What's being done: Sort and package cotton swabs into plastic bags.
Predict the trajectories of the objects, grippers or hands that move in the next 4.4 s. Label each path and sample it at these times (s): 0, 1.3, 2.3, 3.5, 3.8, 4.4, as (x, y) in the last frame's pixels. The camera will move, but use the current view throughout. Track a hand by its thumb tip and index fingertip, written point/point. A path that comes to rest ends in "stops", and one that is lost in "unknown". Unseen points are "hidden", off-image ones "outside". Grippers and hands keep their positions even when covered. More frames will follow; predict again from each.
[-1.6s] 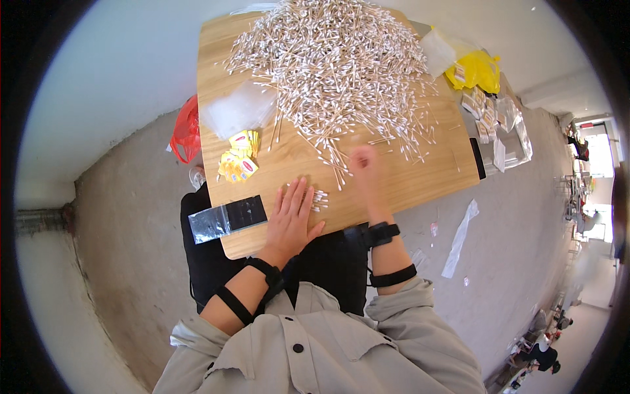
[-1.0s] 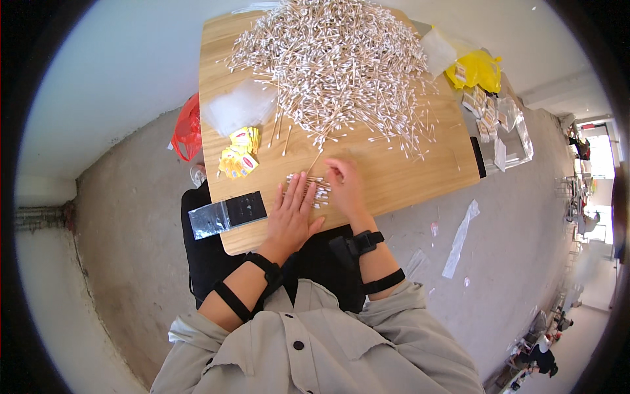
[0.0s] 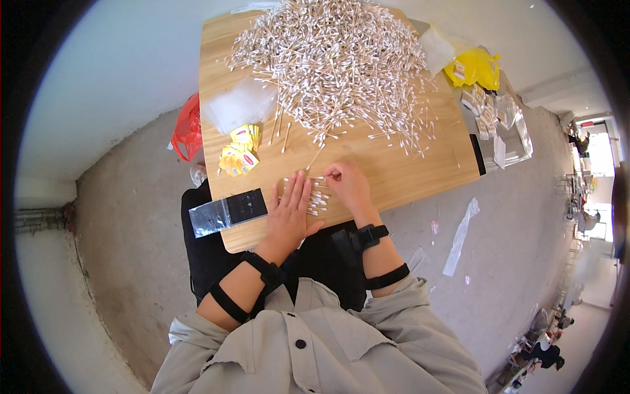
right hand: (326, 178)/(328, 176) (343, 174)/(344, 169) (352, 176)/(347, 168) (344, 174)/(335, 161) (335, 182)/(329, 168) (338, 176)/(331, 163)

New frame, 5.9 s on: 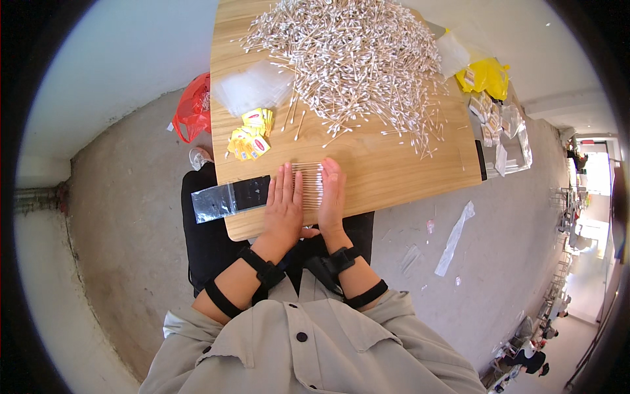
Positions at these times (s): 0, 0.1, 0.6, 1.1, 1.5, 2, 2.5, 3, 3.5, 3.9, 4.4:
row of cotton swabs: (308, 186) (308, 186) (309, 185) (308, 186) (307, 187) (311, 186) (310, 185) (295, 176) (309, 181) (316, 182) (316, 182)
left hand: (312, 233)/(297, 171) (314, 234)/(296, 171) (313, 236)/(296, 170) (303, 246)/(299, 186) (302, 243)/(299, 186) (325, 229)/(314, 168) (321, 229)/(315, 170) (322, 227)/(315, 177) (322, 229)/(313, 171) (320, 186)/(292, 136) (303, 159)/(302, 130)
right hand: (331, 175)/(327, 160) (343, 173)/(338, 158) (333, 178)/(337, 167) (321, 199)/(324, 191) (322, 195)/(326, 192) (343, 176)/(348, 166) (329, 148)/(332, 144) (298, 117)/(308, 112) (347, 147)/(360, 136) (339, 141)/(340, 134) (324, 141)/(319, 134)

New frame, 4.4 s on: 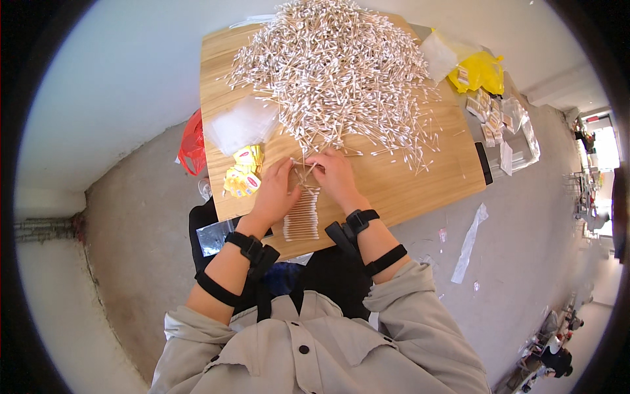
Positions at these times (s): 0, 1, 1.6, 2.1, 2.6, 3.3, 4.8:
left hand: (296, 189)/(292, 161) (308, 172)/(318, 156) (295, 170)/(301, 164) (320, 195)/(318, 190) (318, 168)/(314, 148) (303, 174)/(304, 168) (313, 220)/(298, 173)
right hand: (315, 168)/(309, 163) (351, 168)/(349, 167) (343, 170)/(344, 163) (326, 181)/(322, 181) (355, 191)/(360, 175) (318, 185)/(319, 182) (317, 168)/(323, 168)

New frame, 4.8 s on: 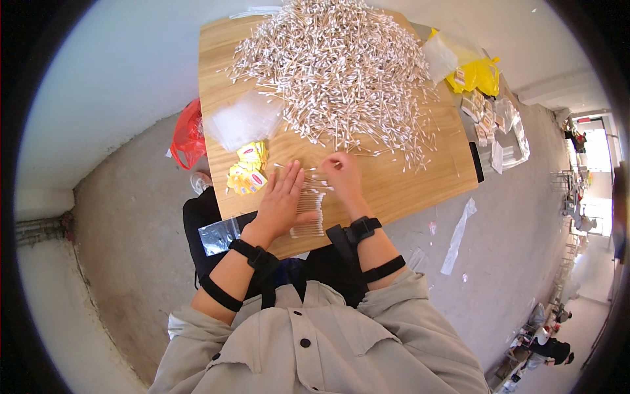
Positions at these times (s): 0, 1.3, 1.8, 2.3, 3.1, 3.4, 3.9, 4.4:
left hand: (316, 216)/(301, 169) (312, 214)/(304, 166) (318, 218)/(311, 170) (317, 221)/(306, 170) (317, 225)/(298, 169) (311, 221)/(288, 163) (309, 231)/(288, 172) (316, 221)/(297, 163)
right hand: (320, 164)/(325, 164) (319, 167)/(316, 164) (325, 183)/(324, 178) (325, 193)/(328, 183) (325, 171)/(323, 157) (320, 172)/(321, 165) (299, 179)/(304, 179) (387, 169)/(383, 166)

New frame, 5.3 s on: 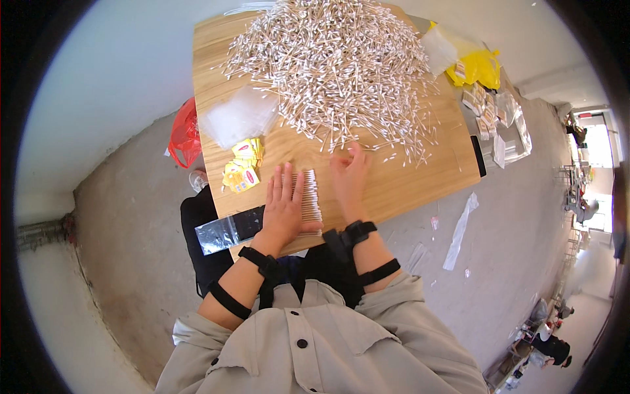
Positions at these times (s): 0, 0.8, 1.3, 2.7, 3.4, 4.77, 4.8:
small bunch of cotton swabs: hidden hidden (324, 113) (322, 143) (328, 144) (305, 158) (305, 159)
right hand: (331, 158)/(350, 146) (359, 63)/(355, 64) (307, 117)/(334, 105) (327, 155)/(328, 154) (296, 145)/(301, 143) (311, 144)/(307, 137) (312, 145)/(309, 139)

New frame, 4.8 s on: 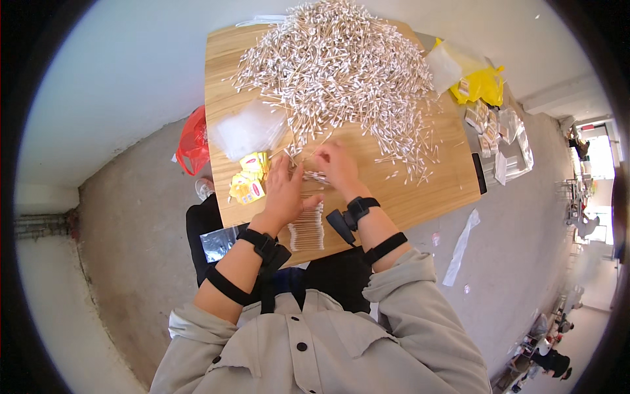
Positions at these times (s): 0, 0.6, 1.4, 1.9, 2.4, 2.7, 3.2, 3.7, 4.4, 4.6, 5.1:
small bunch of cotton swabs: (310, 173) (320, 178) (313, 178) (313, 179) (315, 179) (313, 175) (309, 184) (313, 185) (318, 185) (320, 186) hidden
left hand: (318, 197)/(299, 162) (310, 200)/(311, 173) (298, 192)/(307, 174) (300, 193)/(301, 169) (294, 195)/(293, 172) (297, 186)/(295, 165) (286, 175)/(296, 166) (304, 189)/(310, 173) (325, 200)/(315, 168) (326, 206)/(315, 171) unknown
right hand: (318, 160)/(314, 154) (337, 189)/(339, 174) (326, 169)/(324, 155) (326, 171)/(327, 167) (367, 166)/(377, 154) (322, 183)/(324, 166) (319, 188)/(318, 179) (324, 184)/(320, 168) (322, 158)/(327, 156) (321, 157)/(327, 150) (345, 155)/(347, 150)

